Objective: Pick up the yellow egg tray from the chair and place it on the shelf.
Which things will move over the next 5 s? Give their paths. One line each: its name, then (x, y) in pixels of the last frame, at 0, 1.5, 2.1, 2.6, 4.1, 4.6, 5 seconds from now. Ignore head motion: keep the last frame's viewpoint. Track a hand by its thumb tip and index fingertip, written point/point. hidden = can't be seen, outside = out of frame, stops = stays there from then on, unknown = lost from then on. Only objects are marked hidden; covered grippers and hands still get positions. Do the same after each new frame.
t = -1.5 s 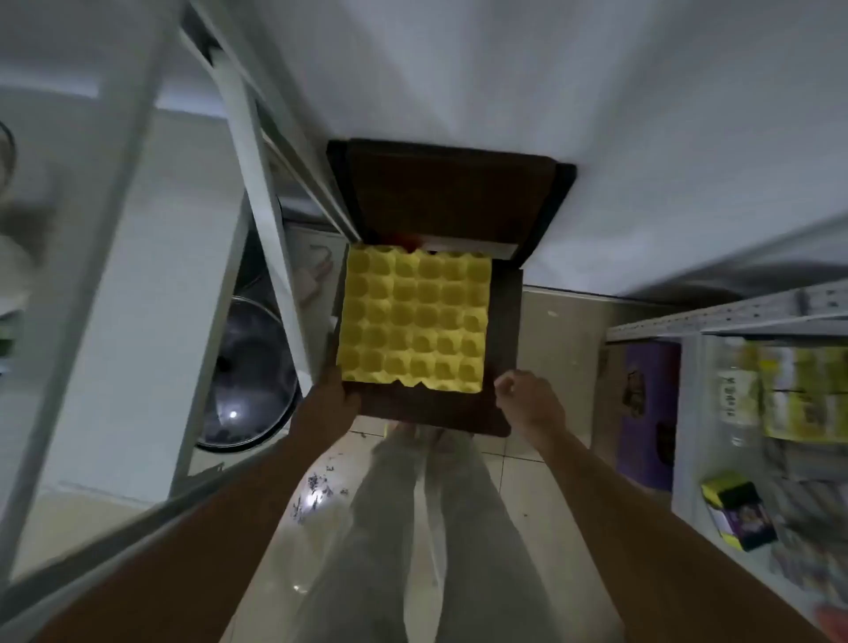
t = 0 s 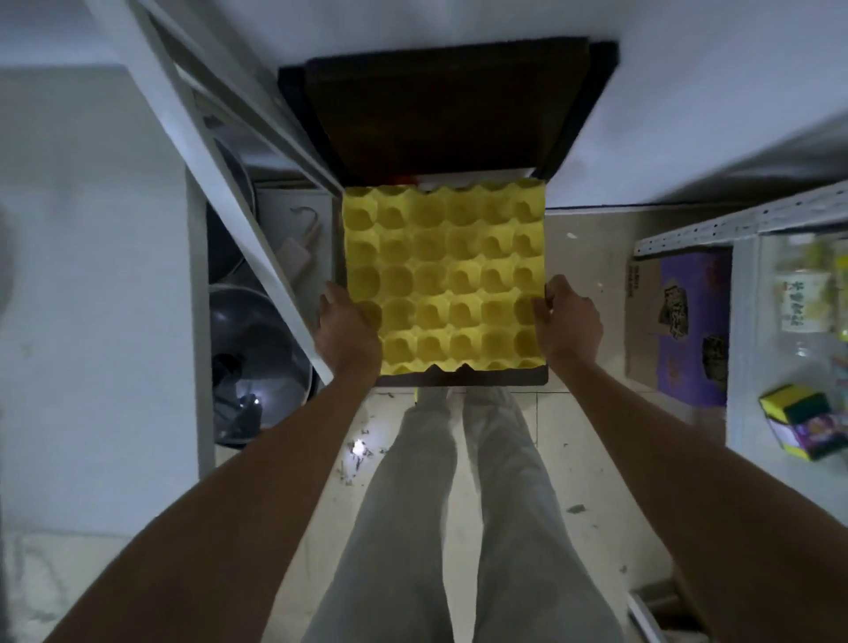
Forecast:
yellow egg tray: (445, 277) outside outside outside hidden hidden hidden
right hand: (543, 300)/(552, 305) outside outside outside (543, 326)/(550, 309) (511, 288)/(519, 281) (521, 281)/(525, 275)

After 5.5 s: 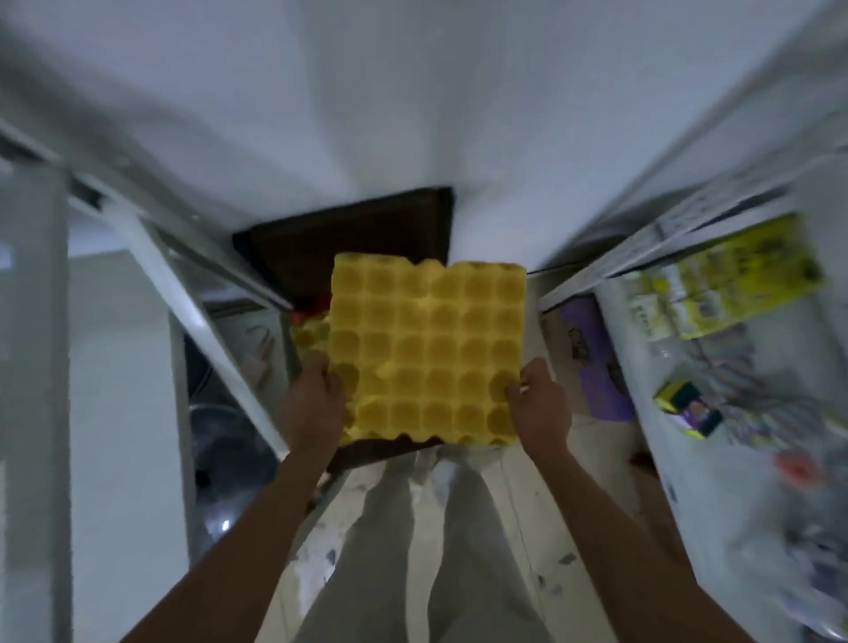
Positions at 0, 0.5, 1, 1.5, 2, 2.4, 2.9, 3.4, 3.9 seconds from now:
yellow egg tray: (425, 349) (708, 435) outside outside outside outside outside stops
left hand: (333, 370)/(332, 369) (680, 402)/(672, 380) outside outside outside outside outside (537, 532)/(504, 460) (344, 449)/(331, 430)
right hand: (514, 379)/(525, 379) outside outside outside outside outside outside (704, 505)/(695, 472) (471, 398)/(472, 396)

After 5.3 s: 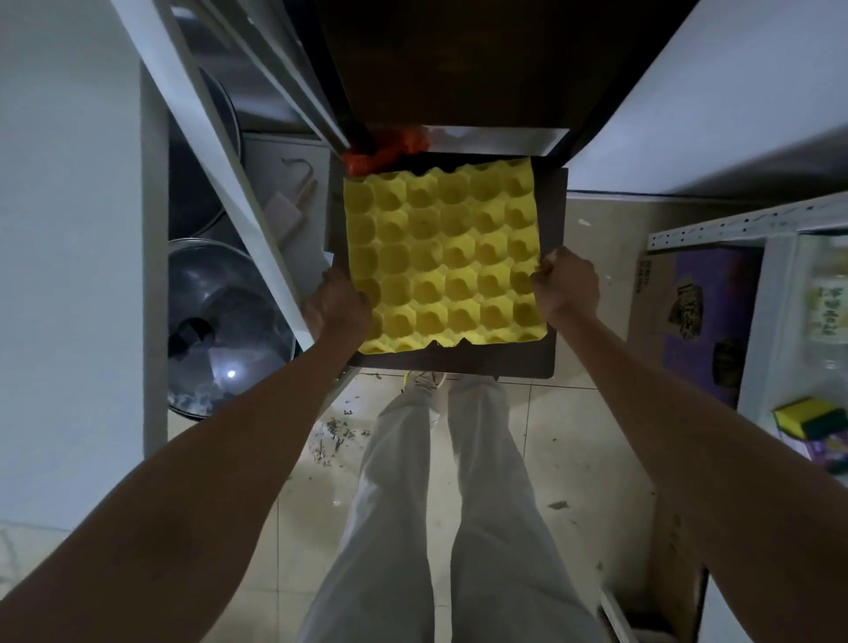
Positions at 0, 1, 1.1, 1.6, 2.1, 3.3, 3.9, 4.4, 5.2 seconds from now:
yellow egg tray: (444, 256) (712, 354) (821, 451) outside outside outside outside stops
yellow egg tray: hidden (467, 271) (467, 271) (467, 271) (467, 271) (467, 271) (467, 271) (467, 271) (448, 267)
left hand: (353, 293)/(342, 282) (547, 319)/(550, 290) (677, 376)/(674, 338) outside outside unknown
right hand: (545, 274)/(543, 270) outside/(823, 581) outside outside outside outside outside (554, 359)/(549, 350) (536, 273)/(544, 269)

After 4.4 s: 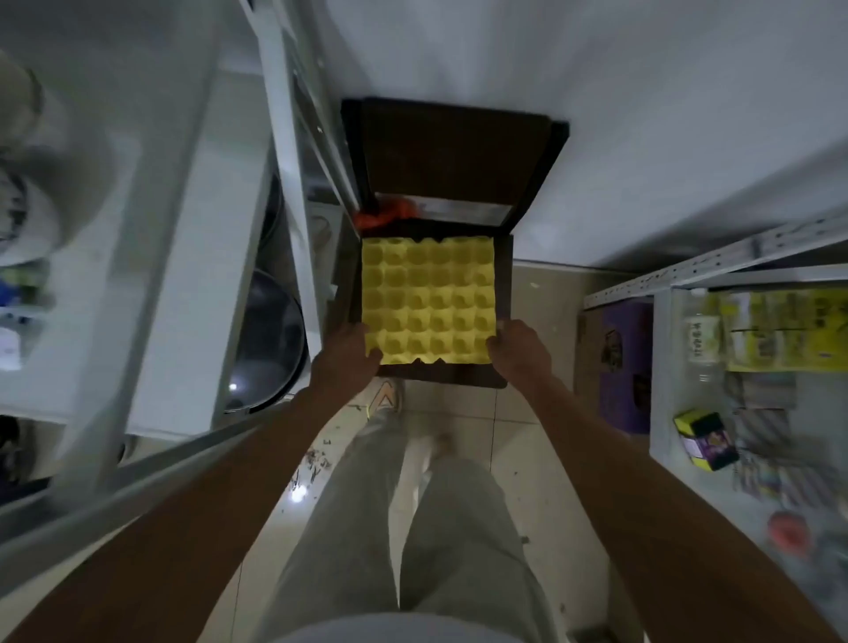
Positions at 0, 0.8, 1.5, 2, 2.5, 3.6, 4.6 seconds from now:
yellow egg tray: (428, 300) (427, 294) (428, 293) (428, 292) (426, 286) (670, 402) outside
left hand: (374, 352)/(368, 335) (354, 312)/(353, 309) (354, 300)/(350, 297) (364, 302)/(366, 297) (374, 286)/(369, 291) (576, 331)/(571, 321) outside
right hand: (498, 340)/(496, 339) (490, 302)/(497, 300) (495, 303)/(494, 301) (487, 296)/(487, 287) (485, 291)/(489, 284) (757, 551)/(785, 514) outside

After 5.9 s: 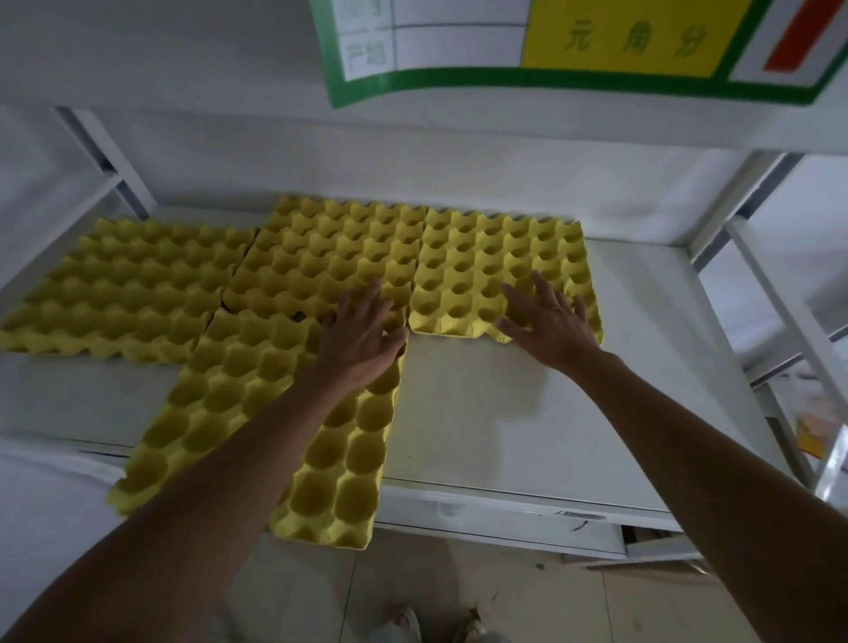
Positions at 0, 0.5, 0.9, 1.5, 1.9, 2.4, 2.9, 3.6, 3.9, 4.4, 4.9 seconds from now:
yellow egg tray: outside outside outside outside outside outside outside (271, 620) outside outside (183, 639)
left hand: (407, 328)/(389, 306) (392, 338)/(365, 303) outside outside outside outside outside outside outside outside outside
right hand: (497, 319)/(506, 282) (437, 329)/(435, 287) (231, 618)/(207, 536) outside outside outside outside outside outside outside outside

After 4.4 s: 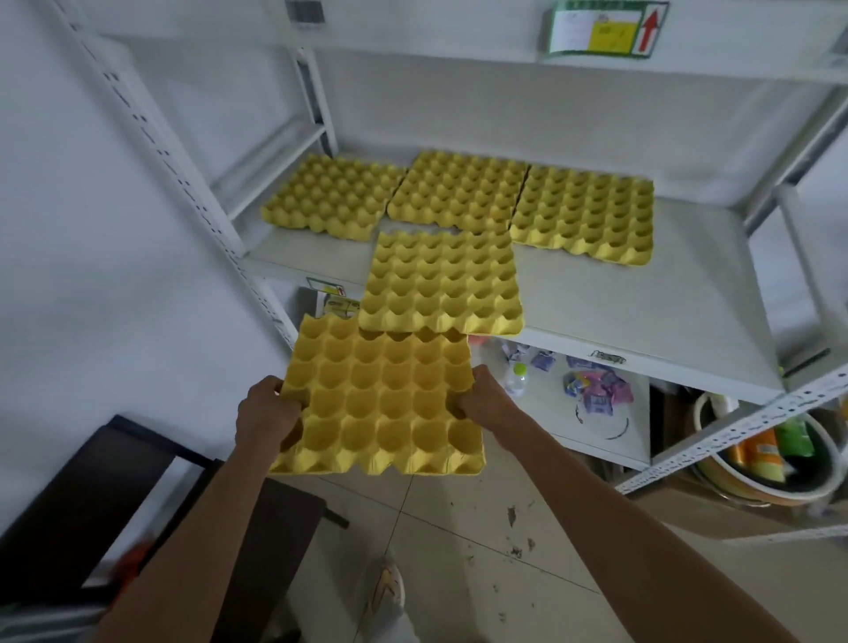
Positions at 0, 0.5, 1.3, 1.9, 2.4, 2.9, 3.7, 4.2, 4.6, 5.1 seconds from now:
yellow egg tray: (441, 281) (441, 281) (441, 281) (441, 281) (397, 302) (412, 290) (431, 284) stops
yellow egg tray: (380, 398) (350, 389) (302, 461) (560, 328) (584, 328) (569, 321) (569, 291) stops
left hand: (290, 402)/(289, 393) (262, 377)/(256, 374) (193, 467)/(185, 466) (483, 295)/(481, 303) (459, 288)/(445, 263) (463, 292)/(455, 260) (359, 232)/(359, 208) (359, 240)/(361, 222) (364, 244)/(366, 228) (360, 243)/(364, 230)
right hand: (452, 402)/(462, 384) (400, 385)/(416, 383) (384, 465)/(383, 441) (638, 355)/(642, 332) (657, 331)/(671, 314) (647, 326)/(658, 309) (436, 220)/(444, 201) (436, 219)/(448, 212) (425, 222)/(444, 210) (417, 224)/(439, 211)

